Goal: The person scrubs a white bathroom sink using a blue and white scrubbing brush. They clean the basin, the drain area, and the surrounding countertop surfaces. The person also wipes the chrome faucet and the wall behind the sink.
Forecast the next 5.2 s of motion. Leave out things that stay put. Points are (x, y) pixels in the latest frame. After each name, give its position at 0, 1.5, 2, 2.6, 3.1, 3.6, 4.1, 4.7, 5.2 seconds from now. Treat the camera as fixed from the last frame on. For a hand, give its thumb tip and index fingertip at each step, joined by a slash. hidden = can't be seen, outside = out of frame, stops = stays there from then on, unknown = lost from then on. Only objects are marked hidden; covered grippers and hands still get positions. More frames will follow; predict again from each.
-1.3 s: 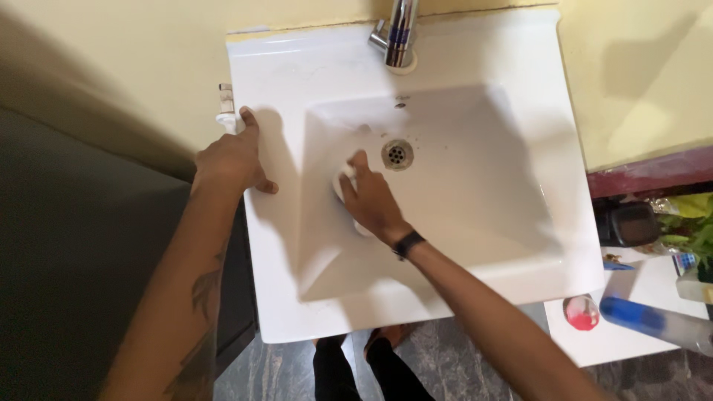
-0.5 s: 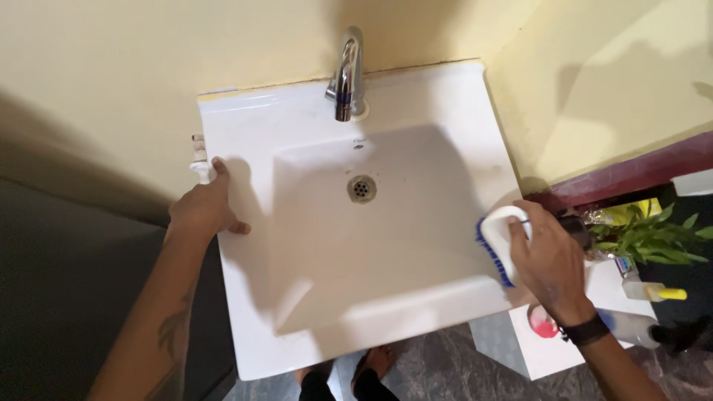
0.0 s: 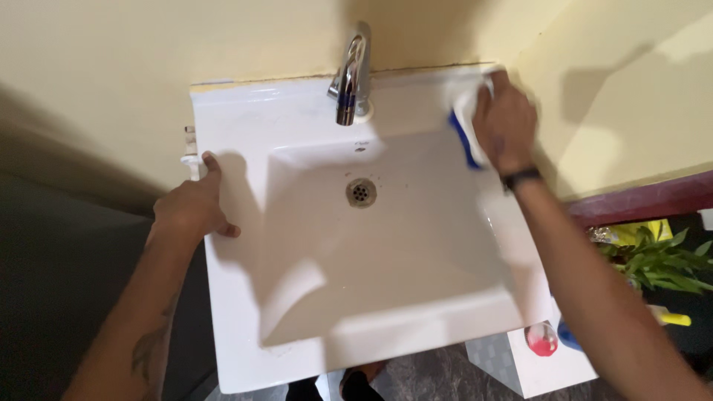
blue and white scrubbing brush: (470, 123) (493, 200) (506, 203) (466, 113) (487, 124) (405, 123) (395, 124) (393, 134) (361, 159)
right hand: (484, 90)/(490, 81) (502, 164)/(509, 150) (517, 172)/(524, 156) (471, 71)/(479, 60) (480, 88)/(494, 90) (389, 115)/(396, 110) (380, 121)/(392, 112) (362, 163)/(374, 153) (331, 194)/(342, 185)

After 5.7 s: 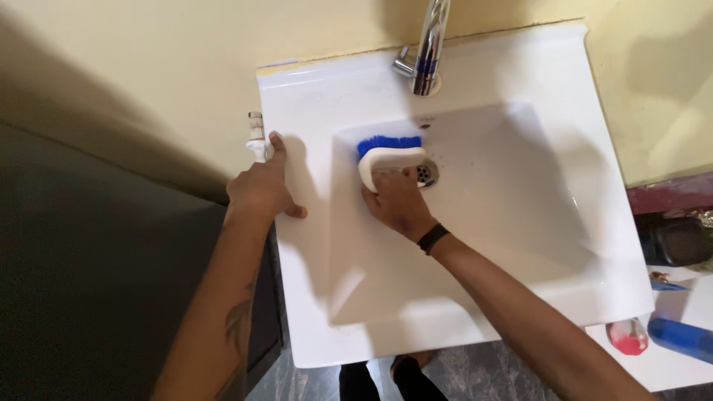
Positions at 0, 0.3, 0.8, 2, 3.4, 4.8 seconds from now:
blue and white scrubbing brush: (391, 158) (459, 149) (372, 159) (435, 170) (391, 191) (478, 263)
right hand: (369, 192)/(382, 194) (429, 186)/(438, 185) (354, 171)/(367, 182) (401, 173)/(416, 176) (373, 173)/(389, 176) (435, 265)/(447, 251)

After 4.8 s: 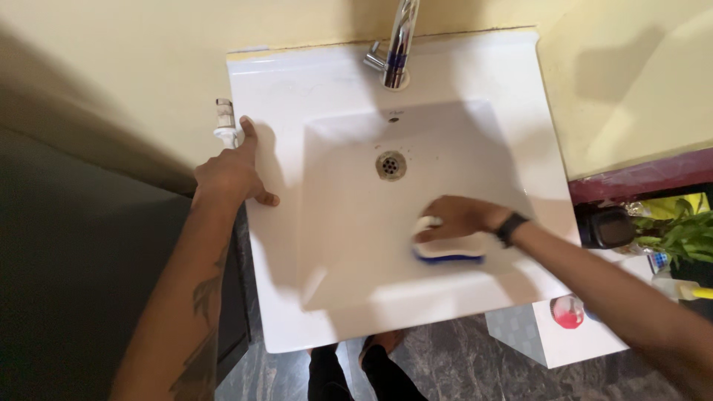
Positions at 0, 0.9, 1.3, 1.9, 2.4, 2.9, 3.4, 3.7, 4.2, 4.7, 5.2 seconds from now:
blue and white scrubbing brush: (449, 243) (449, 213) (367, 232) (424, 214) (396, 202) (411, 195) (386, 173) (428, 206) (354, 187) (397, 166) (374, 198)
left hand: (277, 208)/(242, 117) (277, 209)/(245, 117) (275, 210)/(242, 120) (287, 205)/(253, 160) (282, 202)/(251, 161) (289, 216)/(276, 171) (296, 222)/(260, 164) (295, 218)/(253, 163) (293, 204)/(268, 167) (275, 202)/(244, 173) (273, 201)/(249, 167)
right hand: (410, 245)/(421, 233) (425, 204)/(437, 203) (350, 217)/(367, 218) (403, 203)/(418, 202) (381, 196)/(396, 164) (516, 284)/(517, 276) (381, 173)/(389, 145) (415, 194)/(429, 187) (346, 174)/(362, 177) (375, 155)/(392, 159) (359, 199)/(371, 187)

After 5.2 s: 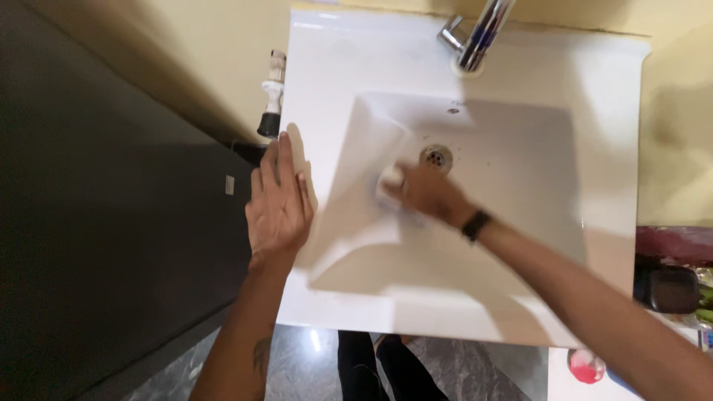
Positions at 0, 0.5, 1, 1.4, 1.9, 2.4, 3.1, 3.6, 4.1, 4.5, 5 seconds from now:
blue and white scrubbing brush: (401, 194) (408, 207) (426, 223) (416, 163) (416, 169) (420, 180) (426, 198) (422, 204) (416, 208) (410, 163) (388, 216)
right hand: (386, 191)/(401, 181) (386, 212)/(407, 210) (405, 223)/(426, 217) (394, 164)/(418, 165) (392, 179)/(415, 178) (399, 200)/(422, 196) (401, 212)/(422, 209) (398, 217)/(421, 213) (392, 219)/(416, 215) (384, 170)/(408, 170) (371, 221)/(390, 220)

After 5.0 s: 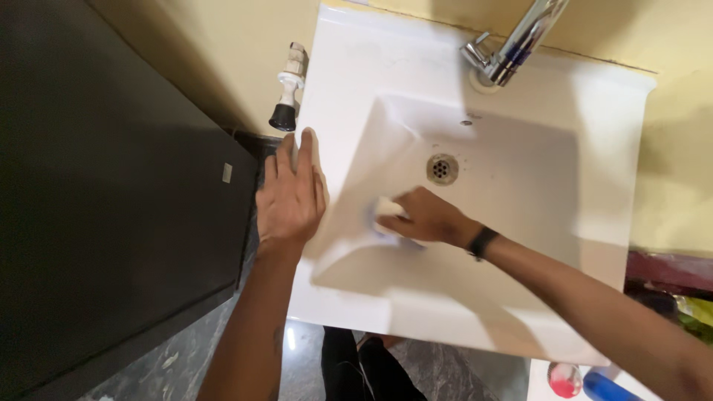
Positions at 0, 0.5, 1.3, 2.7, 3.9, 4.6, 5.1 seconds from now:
blue and white scrubbing brush: (399, 222) (460, 251) (482, 271) (424, 218) (465, 243) (373, 264) (435, 274)
left hand: (313, 172)/(306, 131) (312, 174)/(304, 133) (315, 173)/(309, 132) (314, 180)/(306, 139) (313, 182)/(307, 136) (313, 182)/(308, 138) (323, 184)/(317, 138)
right hand: (383, 224)/(400, 225) (439, 258)/(458, 258) (445, 254)/(462, 258) (404, 215)/(416, 221) (433, 255)/(447, 262) (357, 254)/(374, 259) (403, 241)/(420, 244)

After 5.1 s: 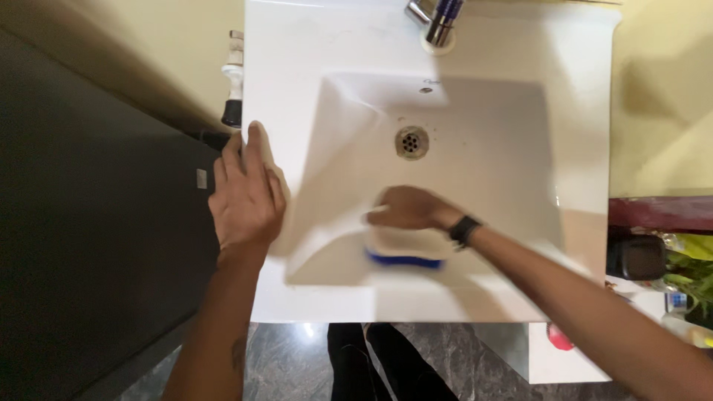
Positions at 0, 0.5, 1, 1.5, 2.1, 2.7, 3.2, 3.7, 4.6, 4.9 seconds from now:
blue and white scrubbing brush: (404, 245) (450, 248) (341, 247) (442, 236) (481, 242) (365, 248) (410, 242) (459, 240) (448, 231) (355, 230)
left hand: (268, 172)/(251, 124) (255, 157)/(241, 107) (248, 167)/(230, 118) (251, 166)/(233, 117) stops
right hand: (368, 217)/(388, 218) (415, 220)/(431, 219) (309, 221)/(337, 223) (406, 211)/(422, 207) (435, 213)/(456, 212) (326, 223)/(355, 224) (373, 217)/(402, 223) (421, 214)/(442, 212) (409, 213)/(432, 217) (331, 237)/(367, 239)

